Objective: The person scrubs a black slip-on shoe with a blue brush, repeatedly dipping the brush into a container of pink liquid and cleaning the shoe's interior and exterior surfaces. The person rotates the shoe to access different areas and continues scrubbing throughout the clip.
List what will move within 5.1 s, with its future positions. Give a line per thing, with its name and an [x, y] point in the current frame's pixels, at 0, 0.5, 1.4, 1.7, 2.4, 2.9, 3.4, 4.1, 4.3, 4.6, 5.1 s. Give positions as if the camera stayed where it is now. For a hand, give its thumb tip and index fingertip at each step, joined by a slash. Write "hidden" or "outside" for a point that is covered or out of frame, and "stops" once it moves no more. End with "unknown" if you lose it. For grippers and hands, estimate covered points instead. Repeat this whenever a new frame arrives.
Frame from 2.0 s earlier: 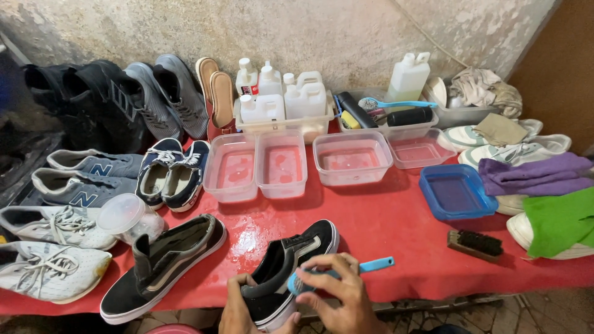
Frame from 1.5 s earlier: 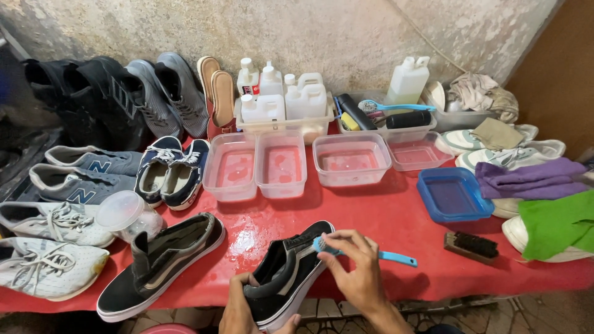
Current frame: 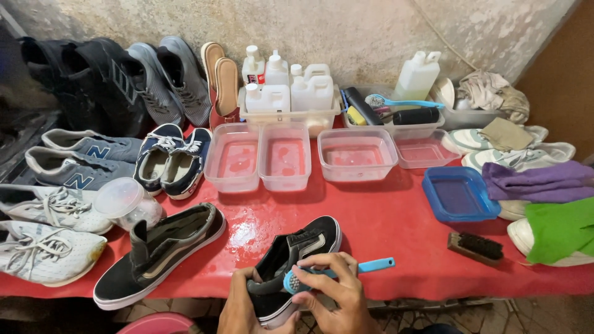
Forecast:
black sneaker with white side stripe: [293, 264] [293, 269] [276, 266] [282, 268] [281, 271] [283, 276] [278, 273] [280, 273] [282, 274] [282, 273] [277, 274]
light blue scrub brush: [338, 272] [334, 163] [340, 218] [349, 253] [305, 283] [325, 263] [304, 281] [296, 283] [301, 276] [297, 279] [328, 263]
left hand: [302, 314]/[259, 284] [266, 288]/[267, 289] [267, 295]/[239, 278] [276, 304]/[238, 281] [242, 299]/[238, 287] [276, 309]/[244, 295] [243, 302]/[237, 289] [272, 310]/[238, 290] [269, 315]/[241, 289] [271, 311]/[242, 288] [257, 318]/[233, 286]
right hand: [293, 297]/[294, 275] [284, 170]/[286, 162] [289, 222]/[290, 202] [328, 248]/[310, 219] [309, 299]/[304, 265] [332, 279]/[318, 250] [312, 299]/[303, 263] [307, 306]/[295, 271] [311, 303]/[298, 268] [307, 306]/[295, 270] [332, 276]/[322, 250]

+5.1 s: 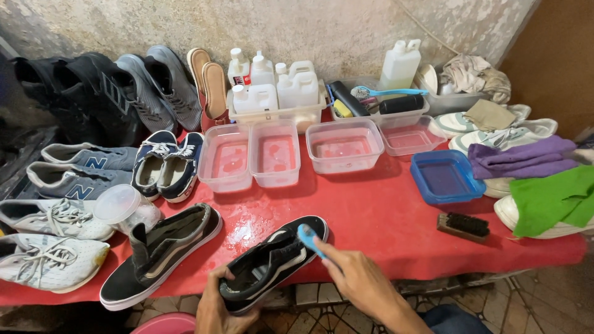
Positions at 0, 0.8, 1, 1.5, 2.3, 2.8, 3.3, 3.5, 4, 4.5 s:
black sneaker with white side stripe: [274, 264] [282, 260] [282, 260] [282, 258] [277, 260] [275, 262] [276, 262] [273, 260] [270, 259] [258, 249]
light blue scrub brush: [320, 250] [326, 241] [316, 246] [291, 164] [287, 151] [315, 234] [324, 231] [324, 240] [301, 265] [305, 238]
left hand: [257, 308]/[232, 279] [256, 311]/[246, 270] [257, 305]/[248, 271] [254, 309]/[247, 262] [262, 303]/[241, 256] [252, 307]/[229, 251] [253, 307]/[236, 259] [252, 301]/[235, 258] [253, 304]/[230, 261] [251, 279]/[223, 261]
right hand: [325, 262]/[314, 238] [331, 252]/[321, 229] [323, 261]/[311, 234] [311, 171]/[302, 172] [306, 154]/[295, 156] [332, 250]/[320, 233] [341, 249]/[329, 232] [341, 257]/[326, 244] [322, 288]/[305, 270] [322, 263]/[309, 240]

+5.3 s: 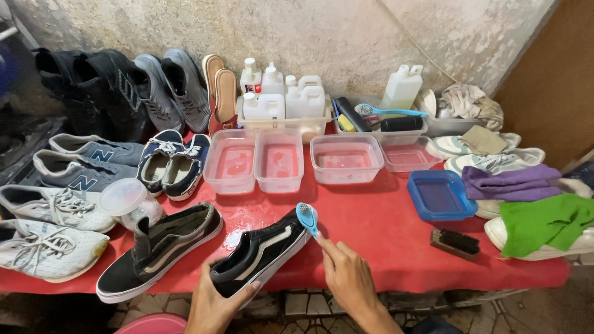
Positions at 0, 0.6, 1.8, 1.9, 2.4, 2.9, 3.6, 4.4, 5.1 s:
black sneaker with white side stripe: [263, 253] [257, 249] [255, 250] [255, 251] [255, 248] [279, 251] [275, 245] [278, 241] [282, 237]
light blue scrub brush: [315, 232] [309, 235] [326, 224] [312, 231] [331, 218] [329, 230] [323, 234] [308, 253] [329, 236]
left hand: [256, 286]/[229, 257] [248, 277]/[220, 262] [246, 282]/[216, 262] [246, 281]/[215, 262] [244, 279]/[217, 260] [249, 295]/[240, 249] [250, 257]/[242, 247] [269, 216]/[271, 207] [300, 224]/[280, 219]
right hand: [327, 253]/[318, 235] [322, 260]/[314, 236] [335, 237]/[327, 221] [324, 248]/[313, 231] [339, 235]/[332, 220] [338, 244]/[330, 221] [328, 248]/[326, 230] [319, 271]/[309, 251] [334, 248]/[326, 234]

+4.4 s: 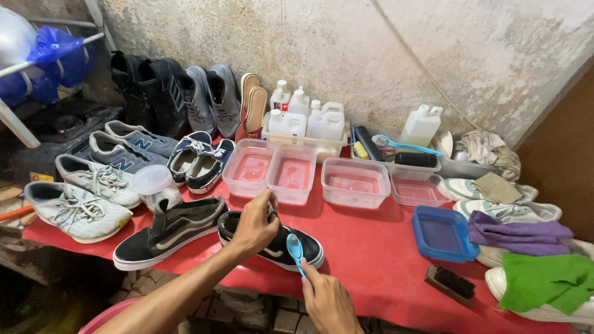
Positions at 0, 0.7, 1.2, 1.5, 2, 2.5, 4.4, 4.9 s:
light blue scrub brush: [300, 262] [322, 249] [312, 253] [309, 252] [311, 251] [297, 190] [311, 207] [340, 216]
left hand: [270, 219]/[273, 211] [297, 234]/[281, 226] [299, 236]/[298, 242] [302, 248]/[295, 242] [302, 262]/[305, 259] [286, 262]/[294, 241] unknown
right hand: [306, 280]/[301, 260] [324, 261]/[320, 247] [316, 271]/[311, 259] [313, 273]/[310, 253] [322, 280]/[316, 257] [304, 206]/[301, 196] [315, 221]/[312, 209] [341, 229]/[341, 218]

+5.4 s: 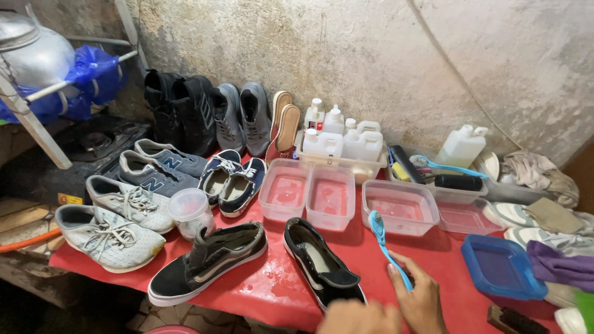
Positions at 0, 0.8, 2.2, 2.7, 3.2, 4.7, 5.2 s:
light blue scrub brush: [386, 250] [354, 274] [344, 263] [331, 272] [326, 279] [347, 264] [349, 257]
left hand: [381, 326]/[366, 294] [321, 226]/[319, 244] [303, 219]/[330, 242] stops
right hand: [390, 266]/[387, 254] [358, 296]/[352, 276] [351, 288]/[345, 265] [342, 292]/[336, 269] [342, 298]/[334, 273] [348, 291]/[343, 267] [355, 279]/[351, 257]

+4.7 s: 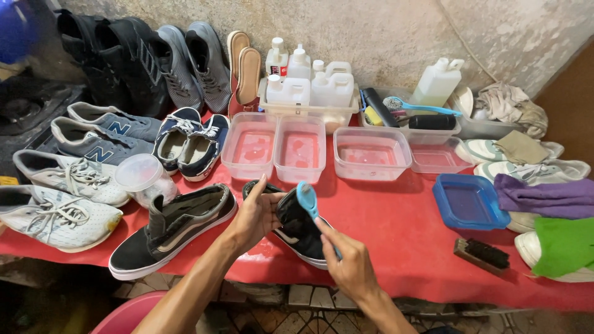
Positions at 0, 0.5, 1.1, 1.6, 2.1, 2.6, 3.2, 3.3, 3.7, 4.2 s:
light blue scrub brush: [317, 219] [320, 212] [311, 160] [305, 151] [320, 240] [348, 226] [333, 232] [339, 233] [350, 227] [353, 230]
left hand: [266, 177]/[298, 199] [266, 178]/[299, 199] [290, 202]/[300, 203] [289, 199]/[280, 217] [293, 190]/[285, 202] [291, 192]/[286, 206] [292, 194]/[286, 207] [291, 194]/[285, 208] [291, 196]/[289, 210] [289, 196]/[290, 210]
right hand: [319, 245]/[313, 223] [327, 233]/[321, 212] [320, 164]/[317, 163] [315, 161]/[313, 154] [331, 259]/[323, 241] [344, 234]/[335, 224] [328, 236]/[324, 234] [334, 235]/[330, 232] [340, 232]/[338, 231] [346, 235]/[344, 232]

